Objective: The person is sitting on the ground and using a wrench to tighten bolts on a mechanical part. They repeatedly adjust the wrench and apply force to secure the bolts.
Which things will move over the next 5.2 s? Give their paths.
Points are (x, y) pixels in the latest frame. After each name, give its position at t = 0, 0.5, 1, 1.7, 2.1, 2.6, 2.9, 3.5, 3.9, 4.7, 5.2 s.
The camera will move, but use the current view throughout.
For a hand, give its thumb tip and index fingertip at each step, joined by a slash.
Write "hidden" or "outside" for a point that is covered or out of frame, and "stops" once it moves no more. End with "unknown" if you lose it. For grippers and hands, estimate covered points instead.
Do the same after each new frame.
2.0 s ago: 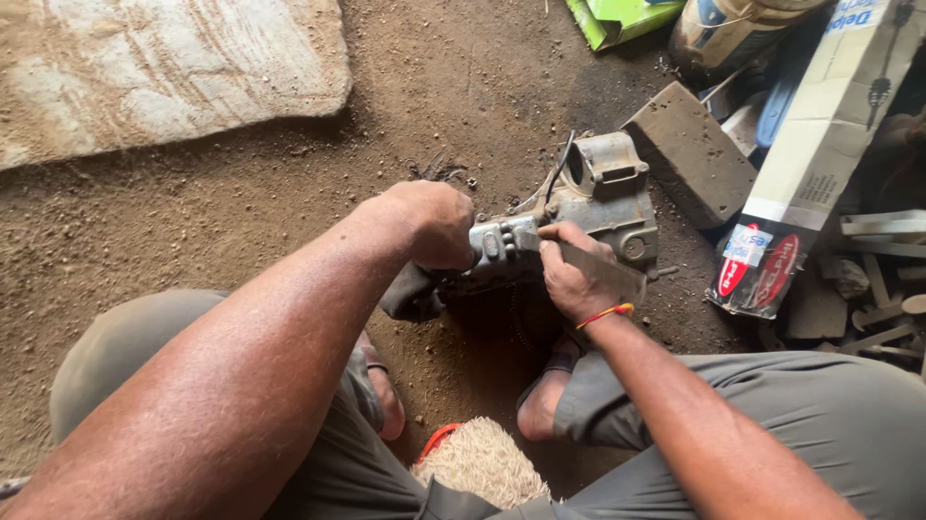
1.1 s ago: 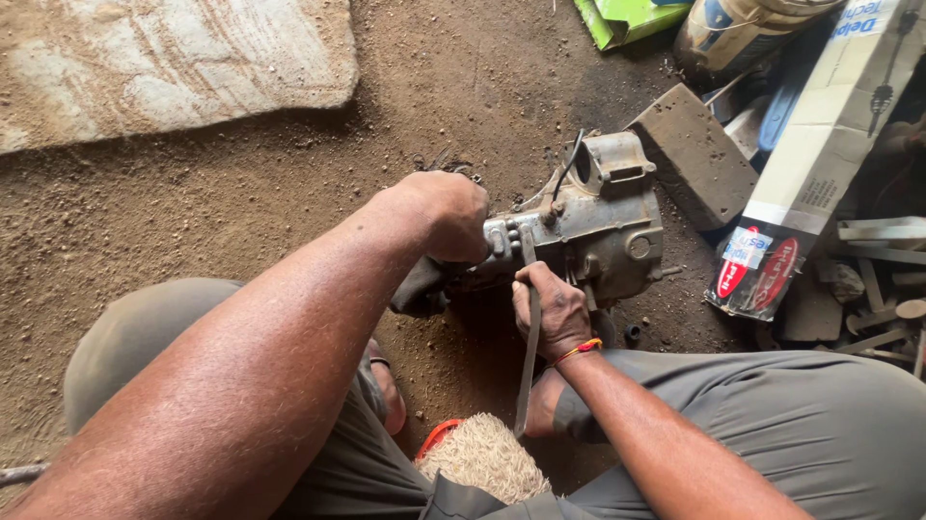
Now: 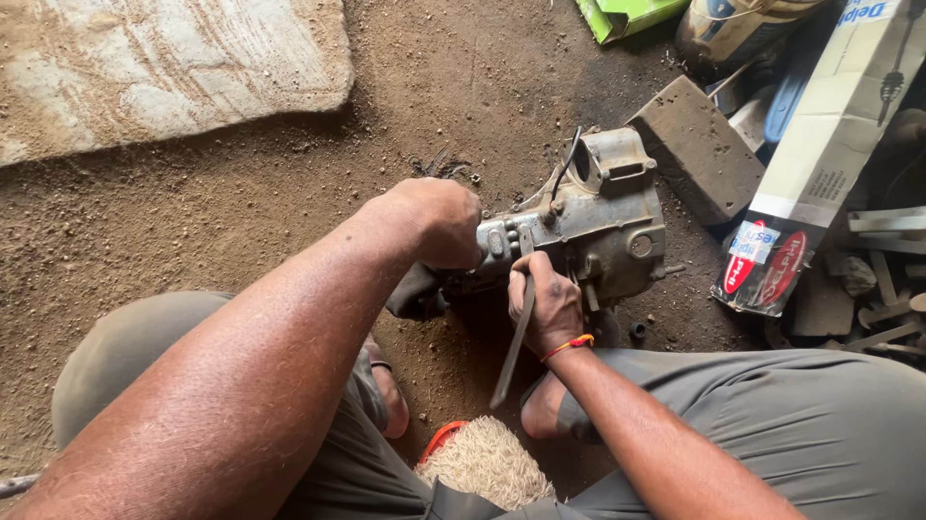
flat metal hacksaw blade: (518, 326) (514, 327) (510, 331) (492, 329) (503, 321) (601, 287) (567, 273) (583, 267) (581, 277) (600, 227) (552, 298)
left hand: (469, 253)/(442, 255) (463, 253)/(451, 250) (465, 252)/(449, 245) (462, 253)/(449, 251) (464, 260)/(447, 262) (436, 283)/(415, 278) (424, 269)/(420, 262) (426, 268)/(418, 256) (429, 264)/(427, 253) (431, 275)/(422, 262) (427, 276)/(423, 263)
right hand: (518, 270)/(522, 268) (517, 273)/(521, 269) (517, 271)/(520, 266) (520, 267)/(522, 266) (521, 256)/(526, 253) (554, 238)/(552, 222) (539, 239)/(538, 226) (542, 233)/(535, 218) (542, 273)/(532, 267) (546, 215)/(536, 204) (533, 259)/(530, 238)

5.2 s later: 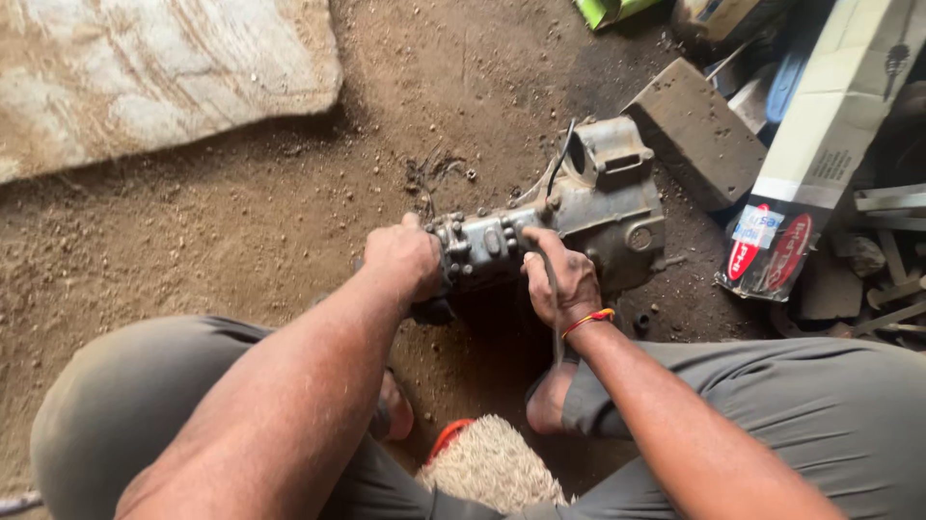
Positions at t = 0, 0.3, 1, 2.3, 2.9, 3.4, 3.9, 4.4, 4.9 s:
flat metal hacksaw blade: (554, 293) (596, 250) (619, 243) (481, 134) (587, 118) (576, 122) (620, 165) (607, 178) (546, 174)
right hand: (533, 255)/(529, 234) (542, 222)/(531, 205) (557, 224)/(546, 210) (464, 192)/(510, 203) (514, 182)/(517, 194) (508, 190)/(512, 201) (529, 198)/(521, 205) (544, 190)/(533, 202) (503, 214)/(517, 218)

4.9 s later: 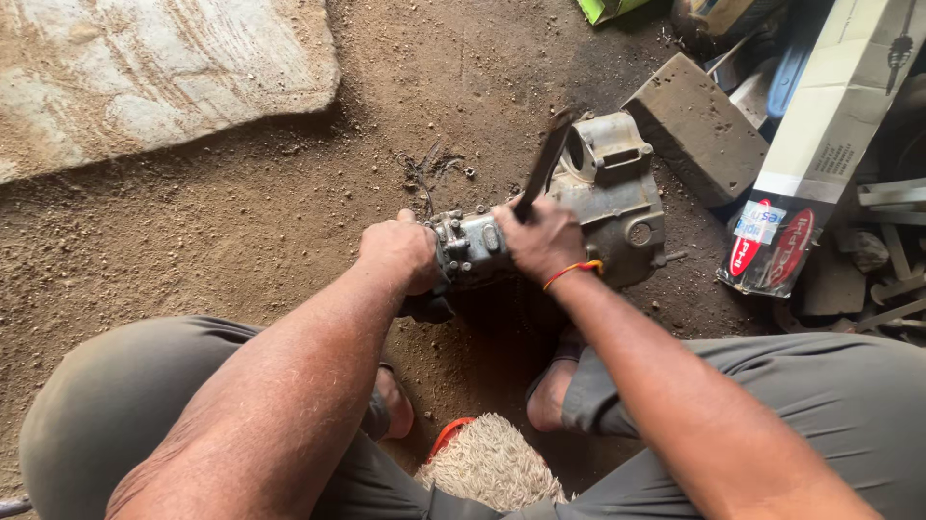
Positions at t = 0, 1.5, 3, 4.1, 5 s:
flat metal hacksaw blade: (541, 170) (616, 199) (579, 183) (588, 190) (593, 215)
grey metal gearbox housing: (564, 208) (556, 213) (556, 210) (557, 210) (547, 217)
left hand: (430, 275)/(415, 253) (423, 269)/(415, 250) (424, 274)/(415, 254) (436, 222)/(422, 239) (427, 241)/(421, 226)
right hand: (498, 211)/(513, 215) (534, 201)/(524, 212) (511, 221)/(522, 226) (513, 220)/(515, 228) (530, 208)/(520, 196)

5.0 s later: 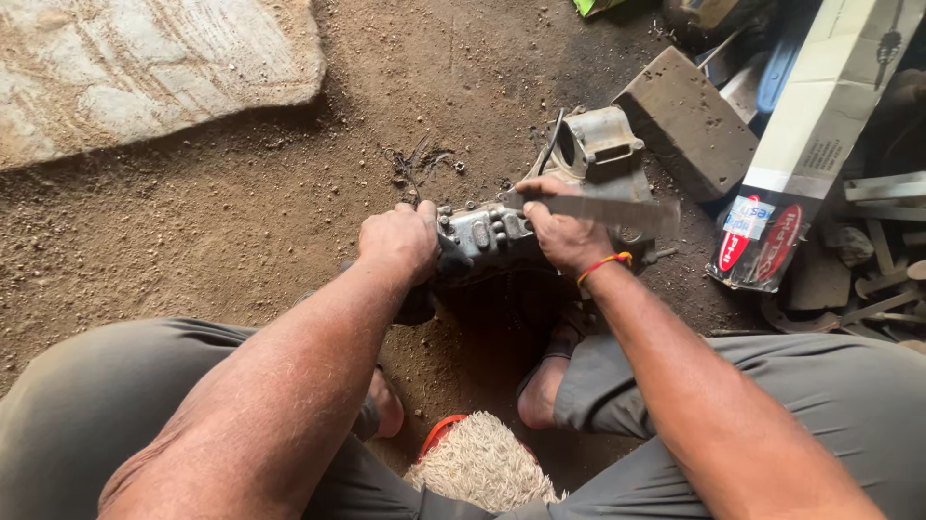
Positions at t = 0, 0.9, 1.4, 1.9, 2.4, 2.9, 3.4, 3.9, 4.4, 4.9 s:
flat metal hacksaw blade: (593, 211) (582, 229) (595, 262) (593, 251) (734, 176) (688, 57) (674, 122) (581, 170) (528, 187) (583, 192)
grey metal gearbox housing: (547, 212) (555, 215) (553, 210) (553, 210) (552, 205) (538, 186) (536, 183) (535, 173) stops
left hand: (424, 237)/(418, 222) (431, 221)/(428, 220) (427, 222)/(421, 220) (429, 224)/(421, 223) (464, 278)/(425, 213) (452, 250)/(430, 193) (448, 222)/(421, 192) (453, 218)/(420, 182) stops
right hand: (529, 203)/(519, 191) (528, 213)/(523, 197) (541, 249)/(532, 238) (539, 244)/(532, 231) (635, 164)/(635, 167) (594, 98)/(609, 126) (561, 148)/(560, 145) (515, 170)/(520, 158) (506, 181)/(511, 174) (509, 177)/(510, 164)

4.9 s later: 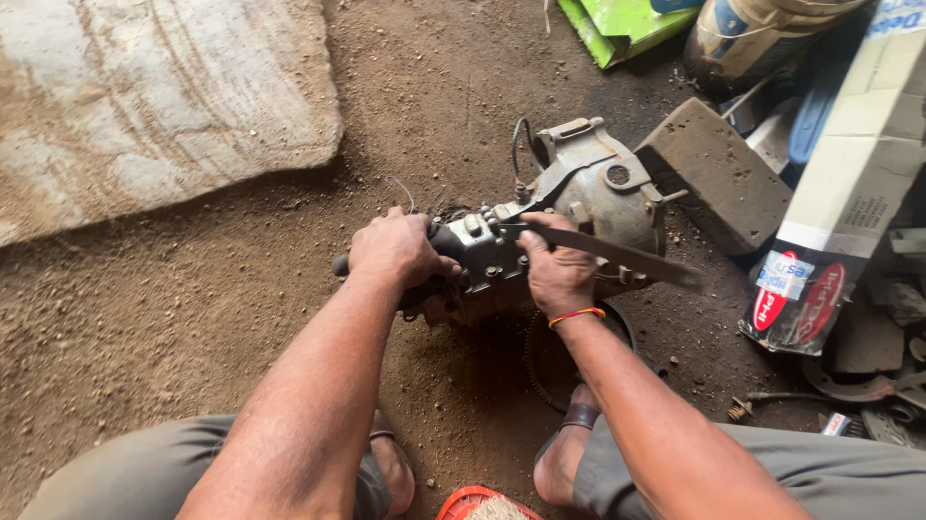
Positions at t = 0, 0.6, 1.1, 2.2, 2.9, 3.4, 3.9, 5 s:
flat metal hacksaw blade: (605, 250) (617, 254) (609, 267) (568, 275) (642, 176) (617, 165) (600, 175) (611, 194)
right hand: (523, 232)/(524, 218) (525, 236)/(525, 226) (534, 248)/(534, 239) (511, 259)/(507, 250) (557, 223)/(556, 221) (555, 209)/(556, 201) (549, 214)/(545, 224) (536, 214)/(529, 204)

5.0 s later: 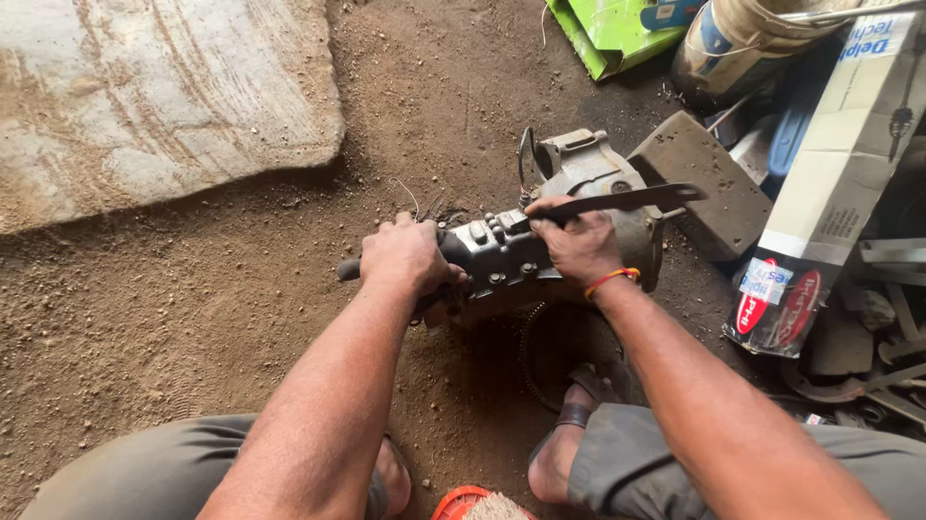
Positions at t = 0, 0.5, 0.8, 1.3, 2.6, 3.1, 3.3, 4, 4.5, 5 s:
flat metal hacksaw blade: (611, 202) (583, 307) (558, 250) (557, 228) (568, 300) (539, 341) (527, 358) (533, 338) (535, 347) (587, 293)
right hand: (539, 220)/(532, 210) (531, 255)/(524, 246) (526, 242)/(524, 236) (514, 222)/(510, 207) (521, 246)/(517, 231) (515, 243)/(498, 235) (499, 292)/(484, 273) (500, 279)/(494, 263) (492, 290)/(485, 269) (509, 248)/(502, 235)

